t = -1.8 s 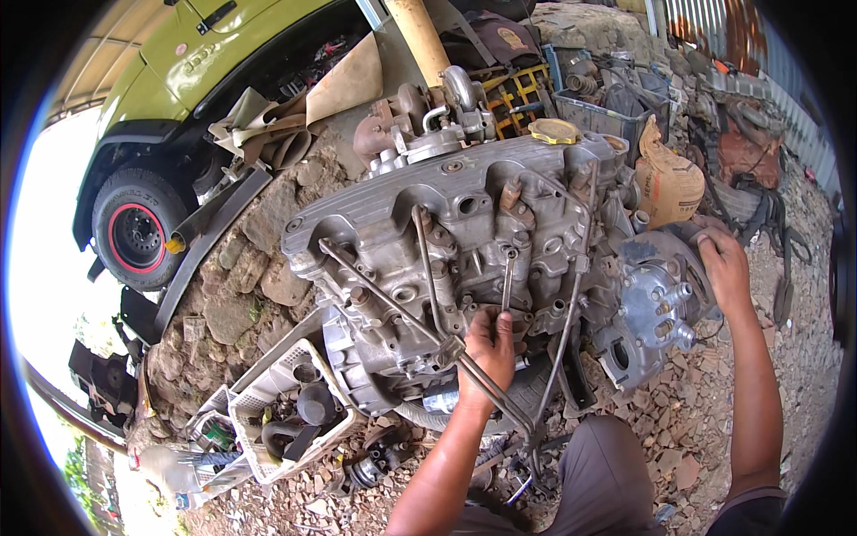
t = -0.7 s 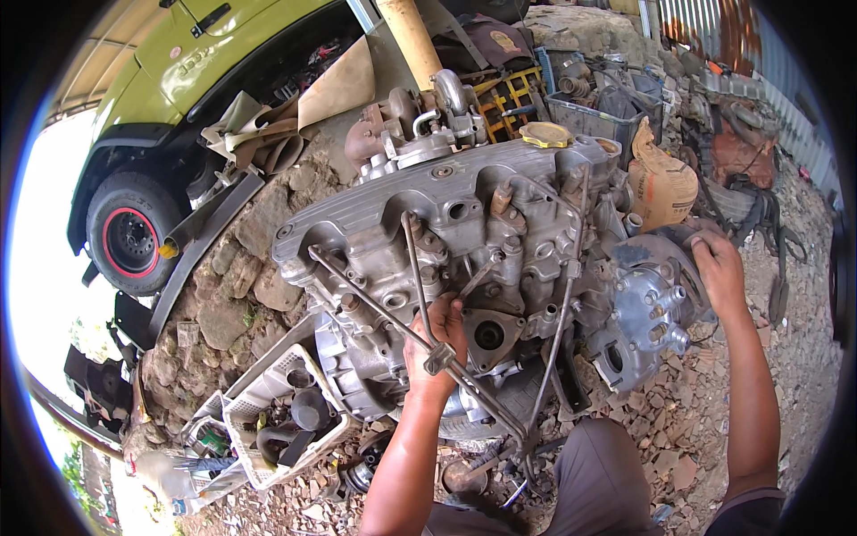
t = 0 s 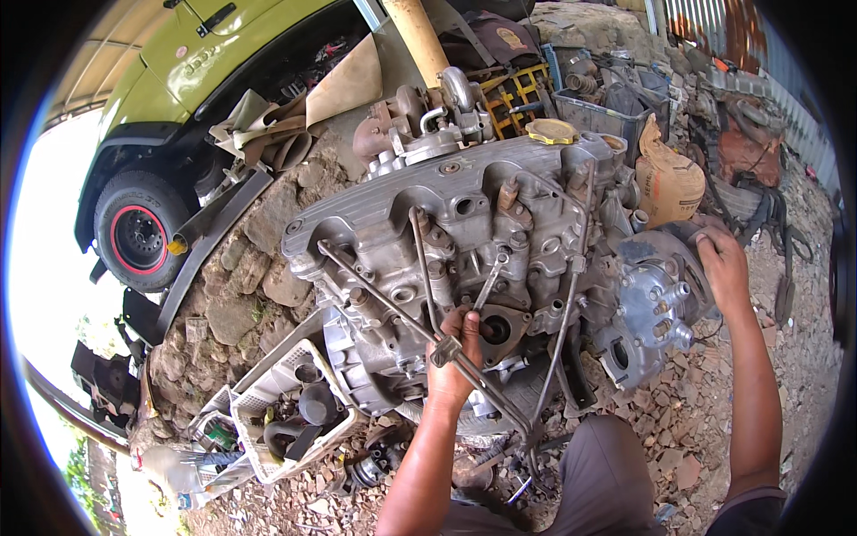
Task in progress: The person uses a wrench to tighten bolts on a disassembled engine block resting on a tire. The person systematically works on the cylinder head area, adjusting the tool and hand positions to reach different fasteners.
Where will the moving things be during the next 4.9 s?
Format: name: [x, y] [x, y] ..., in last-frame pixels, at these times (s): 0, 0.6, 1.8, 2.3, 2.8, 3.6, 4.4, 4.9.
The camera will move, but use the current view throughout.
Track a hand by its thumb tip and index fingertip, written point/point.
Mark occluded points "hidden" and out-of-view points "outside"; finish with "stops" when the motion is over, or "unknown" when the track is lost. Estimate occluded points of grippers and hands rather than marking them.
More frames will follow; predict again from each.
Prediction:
silver combination wrench: [487, 288] [517, 284] [473, 272] [506, 291] [533, 275] hidden [415, 353] [367, 375]
left hand: [474, 312]/[472, 312] [529, 306]/[533, 313] [448, 291]/[445, 297] [511, 320]/[514, 329] [541, 301]/[536, 303] [465, 285]/[457, 278] [399, 367]/[404, 370] [350, 393]/[360, 400]
right hand: [703, 237]/[699, 238] [701, 238]/[697, 244] [703, 238]/[699, 241] [703, 235]/[698, 233] [718, 225]/[712, 219] [720, 225]/[714, 219] [620, 231]/[615, 212] [523, 241]/[518, 229]

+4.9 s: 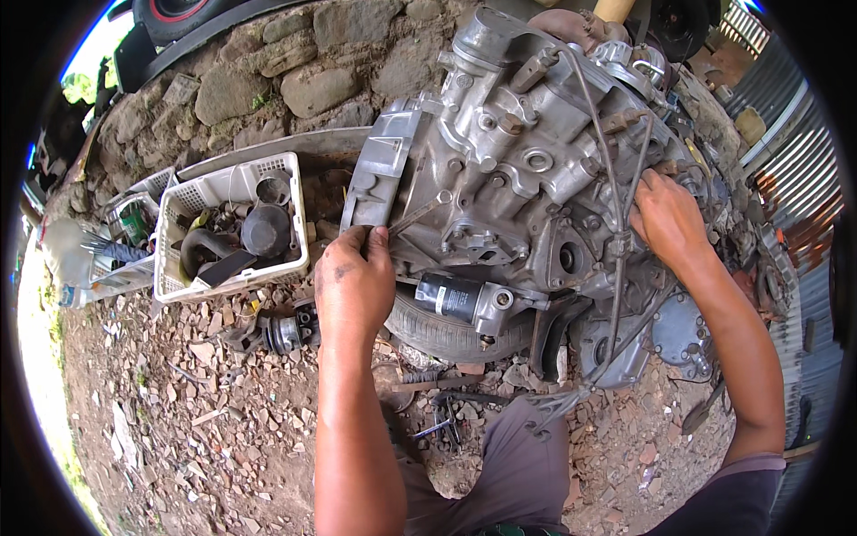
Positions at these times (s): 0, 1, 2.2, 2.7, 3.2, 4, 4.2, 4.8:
silver combination wrench: [412, 217] [442, 212] [609, 233] [609, 238] [613, 238] [618, 237] [616, 237] [587, 206]
left hand: [380, 227]/[374, 243] [407, 221]/[401, 230] [605, 263]/[598, 261] [613, 269]/[603, 263] [619, 266]/[608, 266] [631, 261]/[628, 272] [625, 261]/[620, 272] [570, 210]/[545, 212]
right hand: [641, 207]/[644, 195] [638, 211]/[641, 195] [716, 280]/[713, 281] [714, 284]/[712, 282] [711, 288]/[711, 282] stops

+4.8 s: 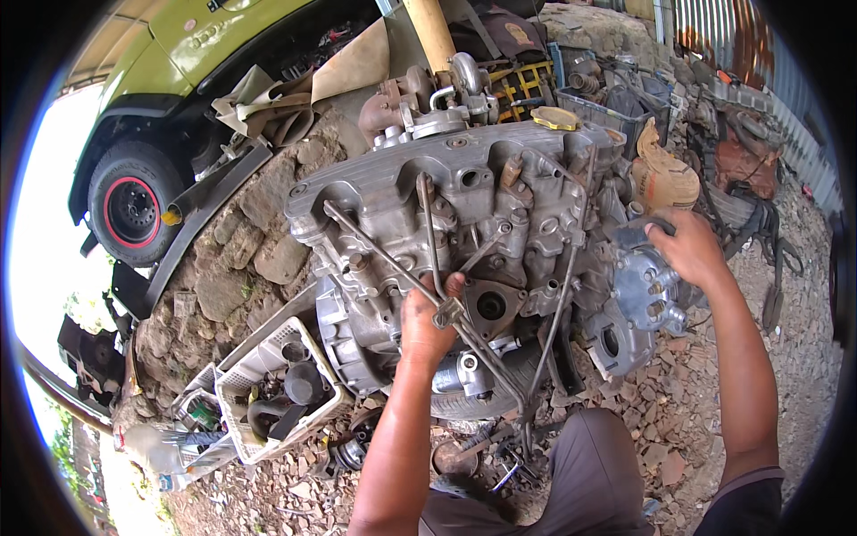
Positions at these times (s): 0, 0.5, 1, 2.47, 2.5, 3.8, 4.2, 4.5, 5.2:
silver combination wrench: [478, 256] [456, 229] [511, 268] [474, 249] [471, 247] [513, 265] [476, 265] [463, 248] [479, 259]
left hand: [459, 274]/[451, 284] [427, 255]/[430, 262] [516, 296]/[514, 305] [452, 263]/[440, 273] [450, 258]/[438, 269] [524, 290]/[530, 303] [465, 286]/[462, 295] [439, 258]/[433, 263] [448, 287]/[461, 294]

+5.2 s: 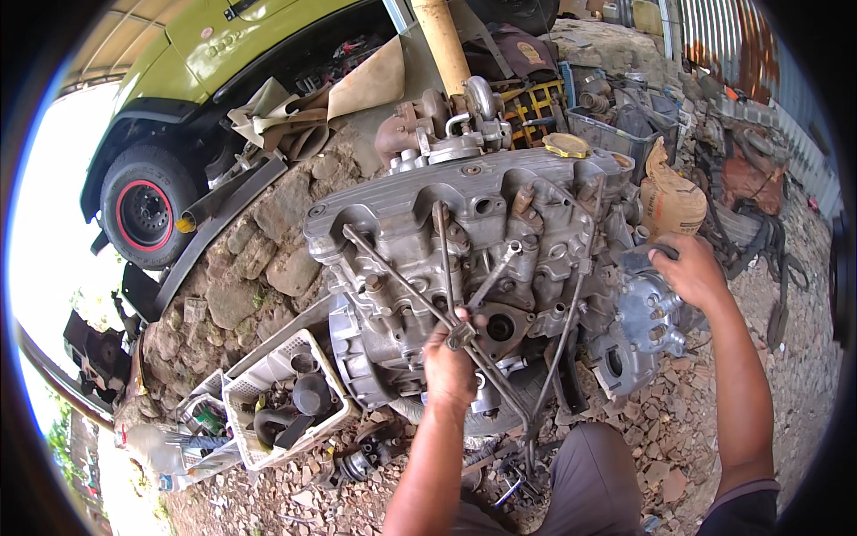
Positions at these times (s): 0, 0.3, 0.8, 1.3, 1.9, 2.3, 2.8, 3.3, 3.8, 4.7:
silver combination wrench: [490, 281] [505, 294] [519, 290] [473, 275] [480, 281] [503, 298] [527, 297] [541, 287] [538, 289] [474, 272]
left hand: [459, 308]/[471, 315] [490, 329]/[501, 329] [521, 321]/[535, 327] [443, 285]/[452, 292] [433, 299]/[446, 302] [483, 337]/[490, 334] [535, 331]/[542, 335] [563, 317]/[574, 320] [555, 314]/[570, 325] [444, 276]/[446, 290]

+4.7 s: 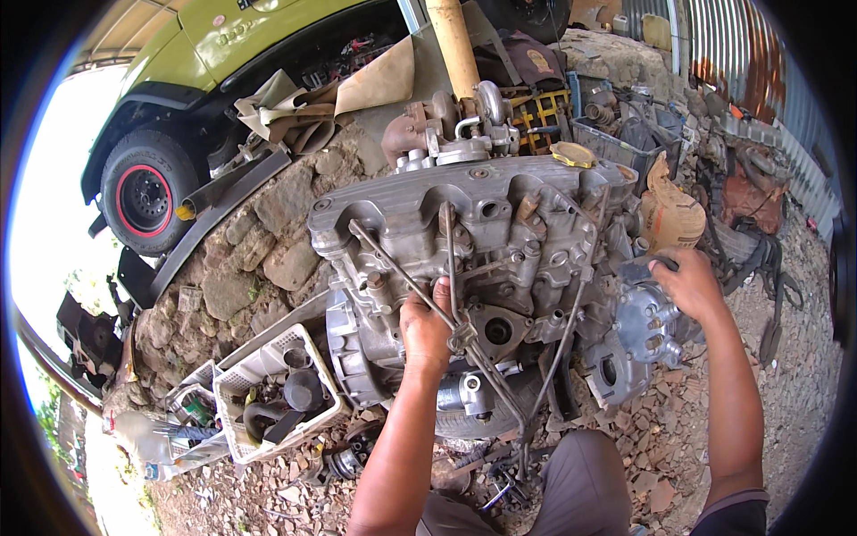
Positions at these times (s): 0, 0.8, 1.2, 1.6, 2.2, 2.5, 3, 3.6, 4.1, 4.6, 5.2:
silver combination wrench: [475, 275] [486, 285] [518, 303] [533, 298] [527, 297] [478, 276] [479, 274] [469, 330] [579, 289] [598, 314] [379, 301]
left hand: [445, 278]/[446, 291] [448, 311]/[455, 309] [511, 339]/[519, 339] [543, 331]/[546, 342] [532, 329]/[536, 339] [452, 295]/[448, 296] [446, 287]/[443, 295] [502, 338]/[504, 329] [585, 331]/[577, 302] [581, 345]/[594, 324] [413, 324]/[412, 321]
right hand: [657, 266]/[661, 258] [656, 265]/[659, 258] [656, 265]/[659, 258] [656, 266]/[658, 258] [657, 265]/[660, 259] [657, 265]/[659, 258] [656, 265]/[658, 258] [659, 261]/[661, 258] [679, 249]/[682, 250] [692, 204]/[695, 184] [537, 255]/[530, 238]

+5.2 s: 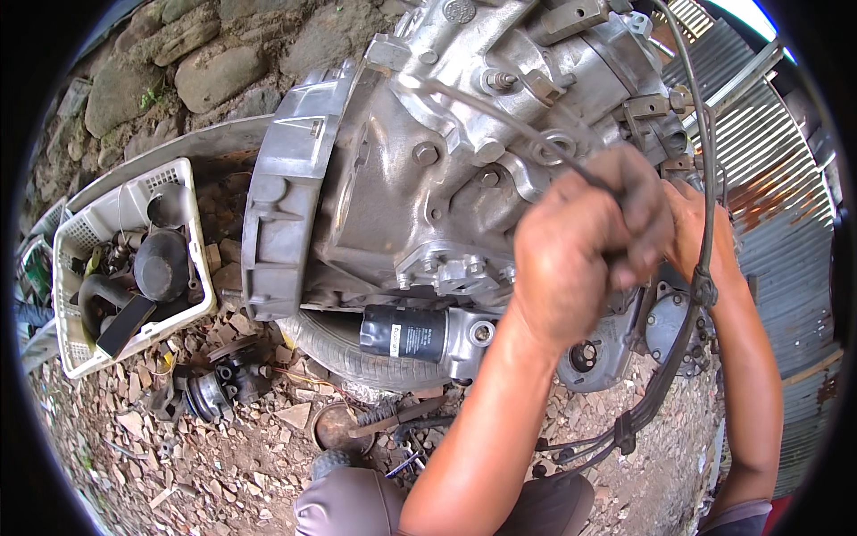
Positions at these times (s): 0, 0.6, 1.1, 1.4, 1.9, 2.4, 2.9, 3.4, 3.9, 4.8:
silver combination wrench: [529, 133] [636, 67] [555, 261] [558, 351] [569, 321] [563, 273] [580, 342] [645, 236] [676, 256] [634, 274]
left hand: [616, 222]/[616, 216] [645, 182]/[652, 207] [546, 290]/[558, 263] [549, 306]/[562, 287] [558, 301]/[552, 280] [576, 321]/[549, 336] [564, 390]/[537, 380] [439, 339]/[440, 330] stops
right hand: [655, 215]/[658, 194] [653, 214]/[655, 193] [653, 211]/[659, 193] [652, 208]/[660, 193] [655, 212]/[663, 198] [689, 351]/[688, 340] [584, 344]/[569, 342] [657, 260]/[640, 255] [656, 254]/[640, 256] [647, 266]/[619, 272]

